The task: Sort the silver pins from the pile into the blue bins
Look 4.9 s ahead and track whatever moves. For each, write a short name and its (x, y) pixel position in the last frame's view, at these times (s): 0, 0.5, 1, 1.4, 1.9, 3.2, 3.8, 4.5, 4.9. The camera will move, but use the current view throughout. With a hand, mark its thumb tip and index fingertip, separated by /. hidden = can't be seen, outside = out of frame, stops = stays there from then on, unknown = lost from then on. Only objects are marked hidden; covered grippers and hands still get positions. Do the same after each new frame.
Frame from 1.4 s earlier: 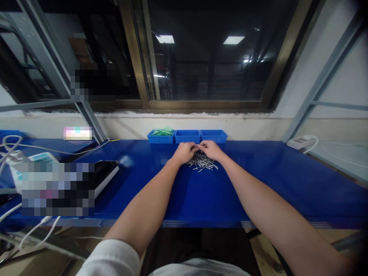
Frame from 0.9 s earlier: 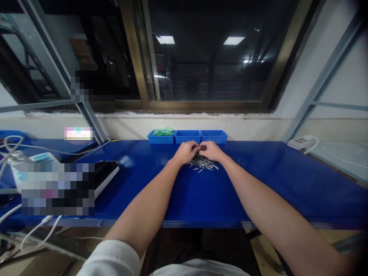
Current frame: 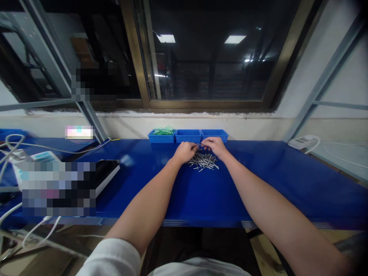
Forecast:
left hand: (199, 148)/(197, 152) (195, 146)/(195, 147) (199, 154)/(197, 154) (199, 155)/(198, 154) (199, 155)/(198, 153) (199, 155)/(197, 152) (200, 149)/(202, 148) (199, 149)/(199, 151) (186, 138)/(188, 137)
right hand: (203, 142)/(202, 144) (208, 139)/(211, 130) (201, 155)/(202, 154) (202, 154)/(203, 156) (203, 153)/(205, 155) (203, 152)/(206, 155) (199, 145)/(202, 149) (203, 140)/(201, 145) (203, 137)/(206, 149)

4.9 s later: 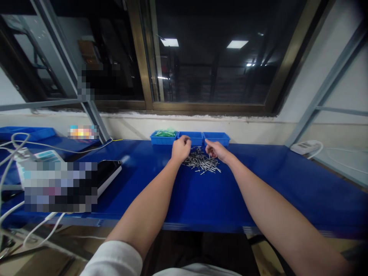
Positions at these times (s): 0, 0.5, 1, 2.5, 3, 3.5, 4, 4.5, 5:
left hand: (188, 140)/(190, 139) (182, 141)/(182, 137) (198, 154)/(198, 152) (200, 153)/(200, 153) (189, 143)/(191, 143) (182, 142)/(185, 141) (199, 154)/(196, 150) (202, 152)/(199, 152) (202, 153)/(198, 152)
right hand: (205, 140)/(207, 152) (214, 134)/(205, 140) (205, 155)/(204, 156) (202, 150)/(202, 152) (204, 142)/(207, 154) (213, 134)/(205, 133) (200, 157)/(199, 153) stops

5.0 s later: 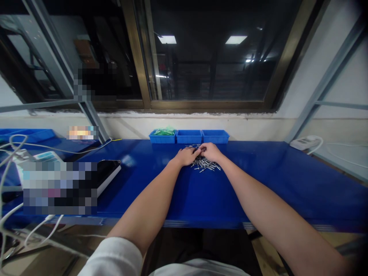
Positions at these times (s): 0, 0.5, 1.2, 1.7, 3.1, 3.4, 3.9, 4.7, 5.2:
silver pin: hidden (201, 143) (200, 145) (207, 148) hidden hidden hidden hidden hidden
left hand: (201, 151)/(198, 150) (203, 149)/(200, 149) (199, 148)/(197, 150) (191, 142)/(192, 145) (212, 167)/(209, 153) (212, 159)/(207, 148) (186, 142)/(179, 133) (186, 142)/(181, 132) (184, 138)/(180, 133)
right hand: (201, 154)/(198, 152) (200, 143)/(201, 142) (201, 142)/(201, 145) (208, 135)/(207, 146) (209, 138)/(209, 138) (214, 138)/(220, 137) (213, 142)/(220, 137) (213, 146)/(222, 137) (213, 146)/(221, 137)

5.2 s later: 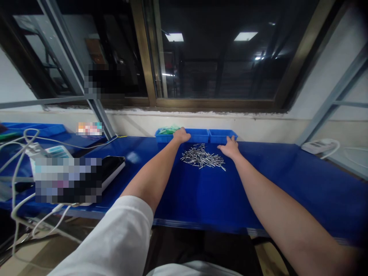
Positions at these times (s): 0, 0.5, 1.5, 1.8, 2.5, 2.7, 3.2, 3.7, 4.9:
left hand: (188, 137)/(184, 131) (190, 137)/(187, 130) (206, 151)/(201, 148) (206, 151)/(202, 153) (208, 146)/(206, 146) (207, 146)/(207, 148) (202, 145)/(203, 148) (196, 140)/(195, 137) (199, 149)/(200, 149)
right hand: (218, 146)/(227, 137) (219, 145)/(227, 137) (205, 154)/(203, 154) (205, 154)/(203, 154) (206, 143)/(207, 142) (207, 139)/(210, 139) (205, 142)/(206, 142) (221, 132)/(216, 143) (208, 153)/(211, 156)

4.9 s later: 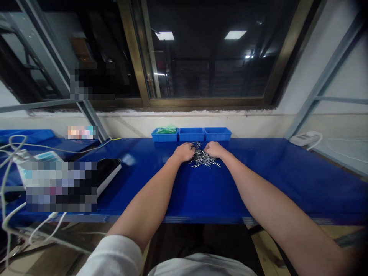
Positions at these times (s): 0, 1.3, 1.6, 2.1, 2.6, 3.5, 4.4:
left hand: (194, 148)/(195, 147) (199, 145)/(197, 145) (199, 144)/(196, 145) (187, 132)/(187, 138) (187, 138)/(185, 139) (199, 150)/(194, 145) (197, 142)/(194, 142)
right hand: (203, 151)/(206, 154) (199, 143)/(200, 144) (202, 140)/(200, 142) (203, 137)/(205, 145) (208, 132)/(202, 133) (200, 148)/(200, 149) (202, 136)/(204, 145)

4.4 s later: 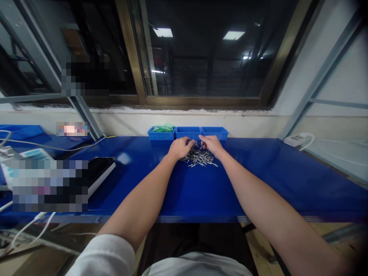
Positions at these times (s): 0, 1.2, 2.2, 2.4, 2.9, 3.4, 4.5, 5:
silver pin: hidden hidden (199, 142) (204, 134) hidden hidden hidden hidden
left hand: (194, 141)/(191, 142) (195, 151)/(193, 147) (198, 145)/(196, 144) (196, 143)/(194, 143) (196, 151)/(193, 146) (195, 150)/(194, 147) (194, 145)/(195, 146) (187, 138)/(190, 139)
right hand: (200, 136)/(201, 145) (198, 151)/(197, 152) (200, 138)/(201, 144) (206, 134)/(204, 133) (201, 149)/(201, 148) (196, 151)/(197, 151) (198, 142)/(197, 144) (199, 138)/(204, 147)

